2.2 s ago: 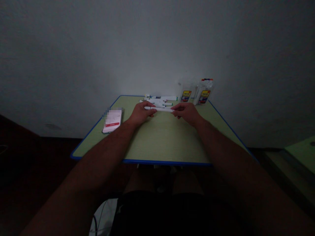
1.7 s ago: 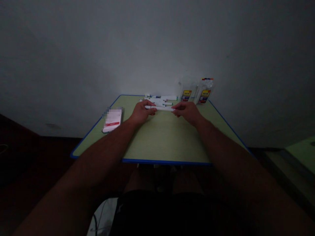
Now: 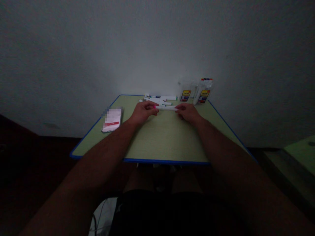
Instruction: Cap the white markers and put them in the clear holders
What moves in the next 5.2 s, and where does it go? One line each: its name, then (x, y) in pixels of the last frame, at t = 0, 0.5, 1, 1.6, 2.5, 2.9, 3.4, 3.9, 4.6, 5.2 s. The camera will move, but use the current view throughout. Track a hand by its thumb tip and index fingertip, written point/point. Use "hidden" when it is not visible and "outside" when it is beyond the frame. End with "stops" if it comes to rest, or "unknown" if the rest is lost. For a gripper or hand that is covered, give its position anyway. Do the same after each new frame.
white marker with pink end: (165, 108) (161, 107) (160, 107) (161, 107) (164, 107) (164, 108) (162, 108) (155, 105) (157, 108) (160, 111)
left hand: (158, 111)/(158, 106) (149, 109)/(151, 107) (149, 110)/(151, 107) (149, 109)/(151, 107) (154, 110)/(154, 105) (156, 110)/(155, 105) (157, 111)/(156, 106) (157, 109)/(154, 104) (158, 112)/(157, 108) (159, 115)/(159, 111)
right hand: (176, 112)/(175, 109) (168, 109)/(170, 105) (167, 110)/(168, 106) (168, 109)/(169, 106) (176, 112)/(174, 109) (176, 112)/(174, 110) (173, 112)/(171, 109) (171, 111)/(170, 108) (167, 111)/(167, 108) (165, 114)/(165, 109)

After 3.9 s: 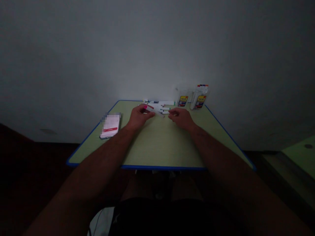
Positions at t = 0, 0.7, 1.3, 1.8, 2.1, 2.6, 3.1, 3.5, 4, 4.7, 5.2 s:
white marker with pink end: (153, 110) (156, 113) (158, 116) (159, 115) (161, 113) stops
left hand: (155, 114)/(153, 109) (156, 117)/(155, 114) (157, 120)/(157, 116) (156, 119)/(156, 116) (154, 118)/(155, 115) stops
right hand: (169, 116)/(168, 113) (165, 116)/(165, 113) (163, 120)/(163, 114) (167, 114)/(168, 113) (172, 111)/(173, 110) (175, 109)/(176, 108) stops

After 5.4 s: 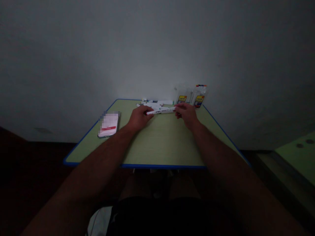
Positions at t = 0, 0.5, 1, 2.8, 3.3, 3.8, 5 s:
white marker with pink end: (161, 111) (162, 111) (162, 111) (215, 76) (212, 79) (204, 89) (204, 91)
left hand: (152, 115)/(153, 112) (152, 115)/(153, 111) (152, 115)/(153, 111) (155, 124)/(157, 121) stops
right hand: (175, 108)/(175, 107) (174, 108)/(175, 106) (175, 108)/(175, 106) (233, 64)/(235, 63) (227, 65)/(228, 64) (208, 82)/(209, 80) (208, 79)/(209, 78)

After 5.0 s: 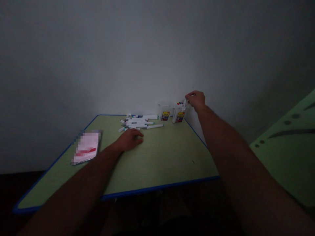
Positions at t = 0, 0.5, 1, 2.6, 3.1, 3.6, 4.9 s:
left hand: (143, 140)/(143, 137) (143, 140)/(143, 137) (143, 140)/(143, 137) (143, 139)/(143, 137) (143, 139)/(143, 137) (143, 139)/(143, 136) (123, 132)/(126, 127)

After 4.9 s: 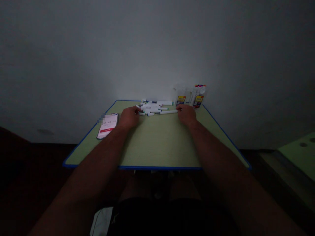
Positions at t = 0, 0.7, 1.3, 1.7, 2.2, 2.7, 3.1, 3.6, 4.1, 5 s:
left hand: (138, 116)/(141, 112) (134, 115)/(137, 111) (135, 116)/(138, 112) (136, 117)/(139, 111) (139, 118)/(142, 111) (139, 119)/(142, 112) (139, 118)/(141, 113) (140, 118)/(141, 117) (142, 115)/(144, 113) (146, 115)/(147, 113)
right hand: (179, 110)/(176, 109) (182, 110)/(178, 107) (170, 117)/(167, 109) (170, 117)/(168, 110) (170, 118)/(167, 113) (170, 118)/(167, 114) (169, 118)/(166, 114) (168, 117)/(165, 114) (167, 116)/(166, 113) (167, 114)/(163, 114)

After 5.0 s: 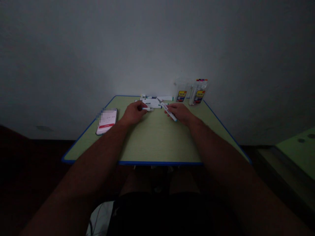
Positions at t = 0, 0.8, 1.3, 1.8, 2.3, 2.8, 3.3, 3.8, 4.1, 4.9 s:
right hand: (167, 109)/(163, 110) (167, 113)/(162, 110) (168, 111)/(164, 108) (170, 108)/(169, 106) (172, 107)/(170, 106) stops

